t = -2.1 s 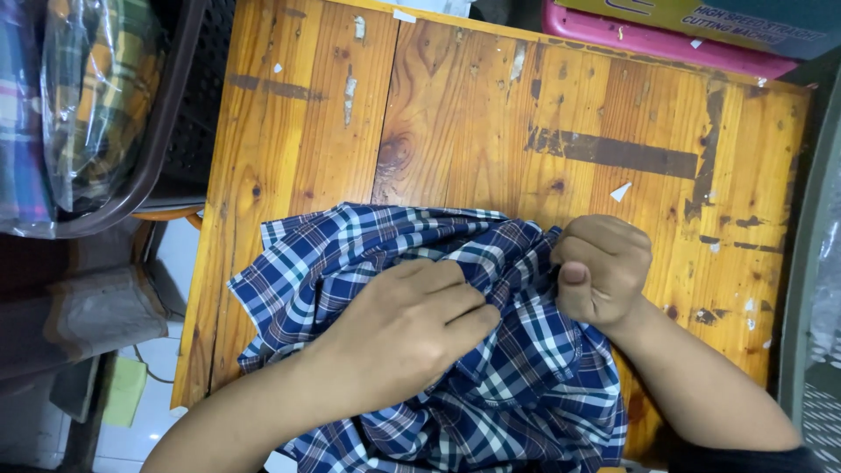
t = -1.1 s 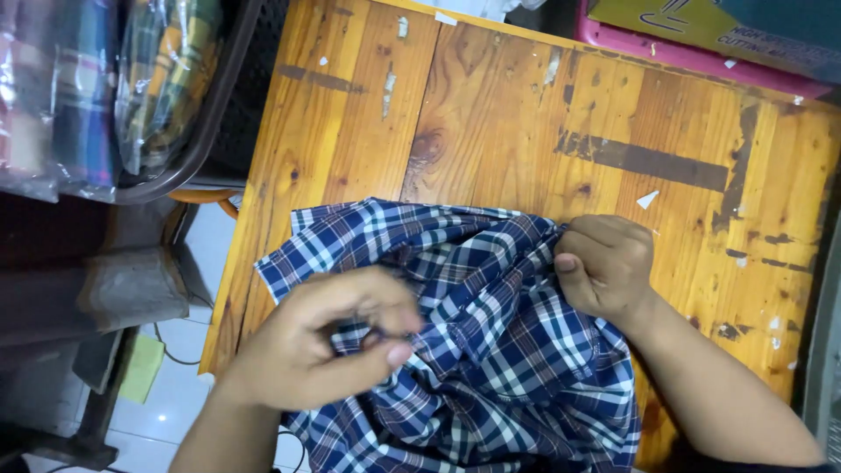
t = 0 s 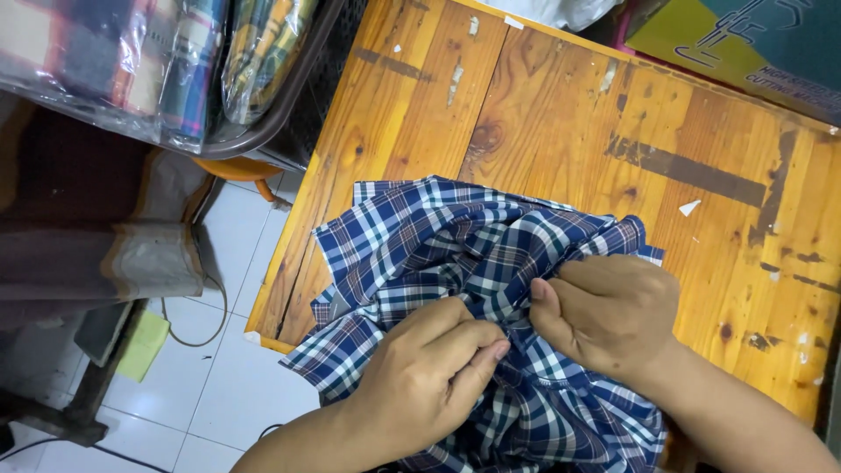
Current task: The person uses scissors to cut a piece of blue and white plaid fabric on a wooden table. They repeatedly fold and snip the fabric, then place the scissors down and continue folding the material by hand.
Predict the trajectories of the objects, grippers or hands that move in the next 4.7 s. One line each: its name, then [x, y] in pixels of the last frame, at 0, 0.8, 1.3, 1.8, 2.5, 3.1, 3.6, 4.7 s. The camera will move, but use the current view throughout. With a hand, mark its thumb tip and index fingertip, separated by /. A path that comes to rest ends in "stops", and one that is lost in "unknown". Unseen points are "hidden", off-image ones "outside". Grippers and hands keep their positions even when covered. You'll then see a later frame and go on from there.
blue and white plaid shirt: [506, 326] [502, 329] [527, 336] [515, 345] [517, 339] [523, 329] [510, 316] [525, 328]
small black and white scissors: hidden [614, 236] [670, 259] [657, 286] [642, 270] [610, 287] hidden hidden
left hand: [501, 344]/[502, 345] [420, 292]/[423, 277] [533, 305]/[540, 314] [541, 363]/[540, 334] [507, 314]/[500, 291] [520, 305]/[516, 284] [536, 323]/[537, 302] [524, 304]/[533, 304]
right hand: [537, 283]/[573, 325] [566, 254]/[614, 250] [600, 288]/[665, 286] [583, 313]/[648, 317] [594, 309]/[638, 285] [635, 302]/[601, 276] [578, 266]/[586, 277] [610, 266]/[631, 239]

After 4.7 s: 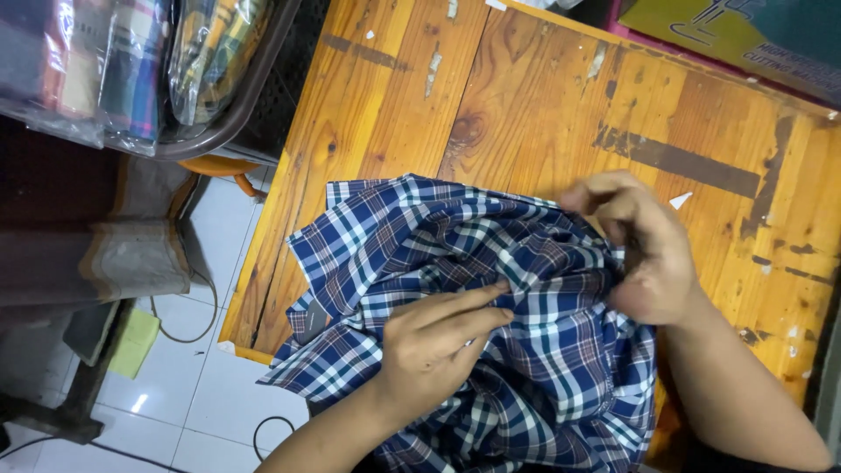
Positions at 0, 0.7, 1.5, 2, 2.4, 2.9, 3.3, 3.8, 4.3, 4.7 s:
blue and white plaid shirt: [499, 342] [495, 335] [500, 345] [489, 333] [482, 322] [479, 319] [480, 317] [439, 330] [440, 317] [440, 318]
small black and white scissors: hidden [619, 240] [652, 367] [664, 364] [654, 339] [613, 211] [580, 183] stops
left hand: [500, 315]/[508, 316] [459, 328]/[468, 328] [491, 372]/[465, 346] [458, 314]/[460, 306] [459, 328]/[460, 320] [454, 285]/[442, 267] [443, 277]/[443, 266] [432, 281]/[439, 275] [413, 266]/[383, 313] [395, 250]/[442, 269]
right hand: [592, 271]/[613, 243] [566, 281]/[614, 259] [567, 330]/[603, 340] [589, 322]/[602, 329] [564, 286]/[609, 320] [560, 205]/[592, 214] [555, 194]/[576, 168] [462, 330]/[431, 310] [469, 322]/[450, 317] [463, 321]/[482, 330]

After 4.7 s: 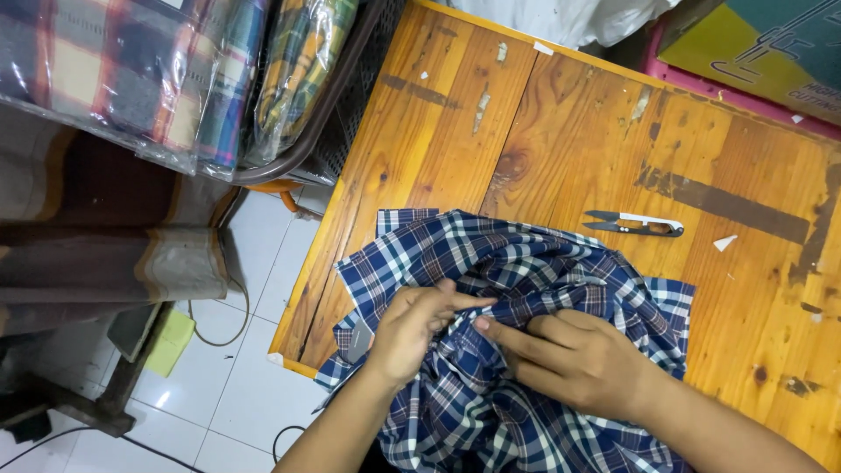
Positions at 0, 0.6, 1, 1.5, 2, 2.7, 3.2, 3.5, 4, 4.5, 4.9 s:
blue and white plaid shirt: [486, 348] [495, 345] [497, 345] [510, 344] [512, 338] [489, 338] [491, 342] [495, 343] [495, 345] stops
small black and white scissors: [635, 225] [635, 225] [635, 225] [635, 225] [650, 209] [550, 332] [521, 326] [515, 326] [505, 336] [510, 340] [509, 342]
left hand: [446, 280]/[488, 301] [474, 332]/[500, 299] [469, 327]/[471, 312] [471, 323]/[476, 318] [485, 339]/[477, 324] [466, 323]/[474, 324] [465, 318]/[477, 318] [481, 329]/[476, 317] [480, 332]/[473, 324] [471, 329]/[470, 328] [477, 335]/[470, 335]
right hand: [509, 353]/[528, 363] [521, 345]/[538, 361] [523, 344]/[532, 353] [643, 243]/[656, 188] [667, 230]/[679, 207] [566, 354]/[566, 326] [529, 350]/[539, 314] [522, 347]/[540, 316] [517, 353]/[530, 318] [521, 361]/[534, 319] [521, 358]/[536, 323]

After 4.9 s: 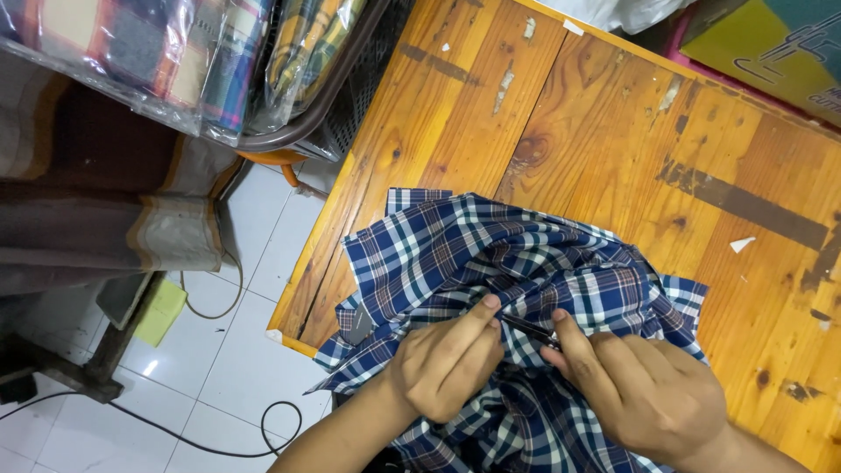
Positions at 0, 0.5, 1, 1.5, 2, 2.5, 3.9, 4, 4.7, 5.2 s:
blue and white plaid shirt: [519, 342] [521, 351] [525, 334] [525, 331] [520, 343] [519, 343] [531, 347] [534, 348] [528, 344] [540, 356]
small black and white scissors: [539, 334] [546, 346] [551, 357] [552, 354] [571, 332] [570, 322] [567, 314] [569, 311] [591, 304] [673, 302]
left hand: [497, 324]/[490, 324] [506, 337]/[504, 333] [511, 355]/[510, 354] [513, 343]/[509, 341] [491, 324]/[484, 314] [501, 315]/[493, 289] [521, 337]/[525, 327] [526, 348]/[527, 329] [517, 311]/[523, 319] [522, 355]/[525, 344]
right hand: [540, 350]/[558, 315] [547, 363]/[562, 324] [561, 376]/[569, 340] [563, 374]/[569, 338] [574, 350]/[581, 306] [523, 326]/[515, 305] [537, 313]/[524, 312] [528, 309]/[522, 316] [547, 316]/[540, 287] [670, 324]/[646, 351]

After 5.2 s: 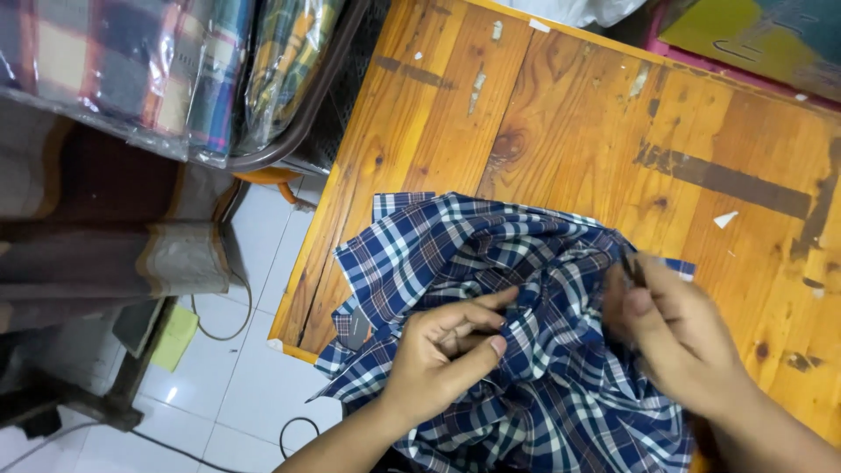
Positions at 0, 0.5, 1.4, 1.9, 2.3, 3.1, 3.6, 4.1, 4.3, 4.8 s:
blue and white plaid shirt: [519, 342] [546, 325] [587, 382] [571, 430] [569, 448] outside outside outside outside outside
small black and white scissors: [633, 276] [641, 434] outside outside outside outside outside outside outside outside
left hand: [502, 342]/[505, 331] [614, 422]/[594, 394] [629, 463]/[622, 426] [546, 450]/[577, 420] outside outside outside outside outside outside
right hand: [635, 298]/[622, 328] [637, 447]/[609, 412] outside/[673, 461] outside outside outside outside outside outside outside

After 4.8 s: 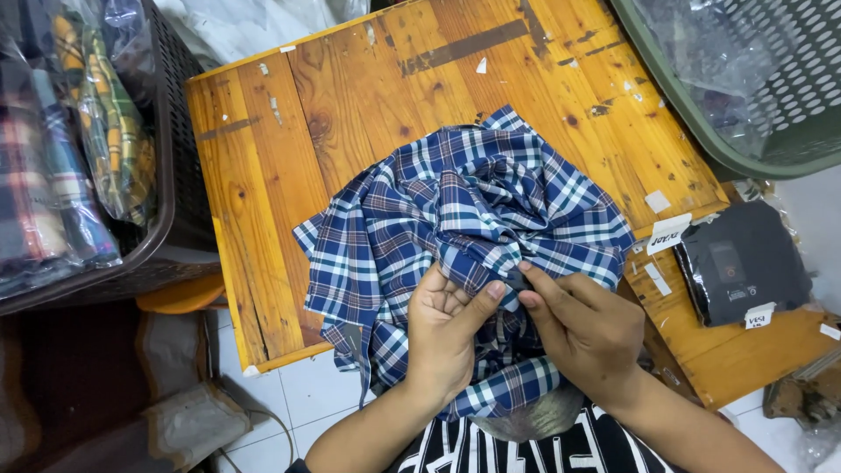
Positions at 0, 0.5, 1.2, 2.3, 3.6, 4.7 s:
left hand: [500, 288]/[484, 260] [501, 288]/[484, 258] [502, 289]/[487, 261] [498, 285]/[480, 263] [503, 290]/[486, 265] [505, 292]/[489, 277]
right hand: [526, 294]/[526, 267] [522, 296]/[526, 267] [520, 295]/[522, 269] [523, 296]/[528, 271] [520, 291]/[528, 261] [514, 294]/[534, 284]

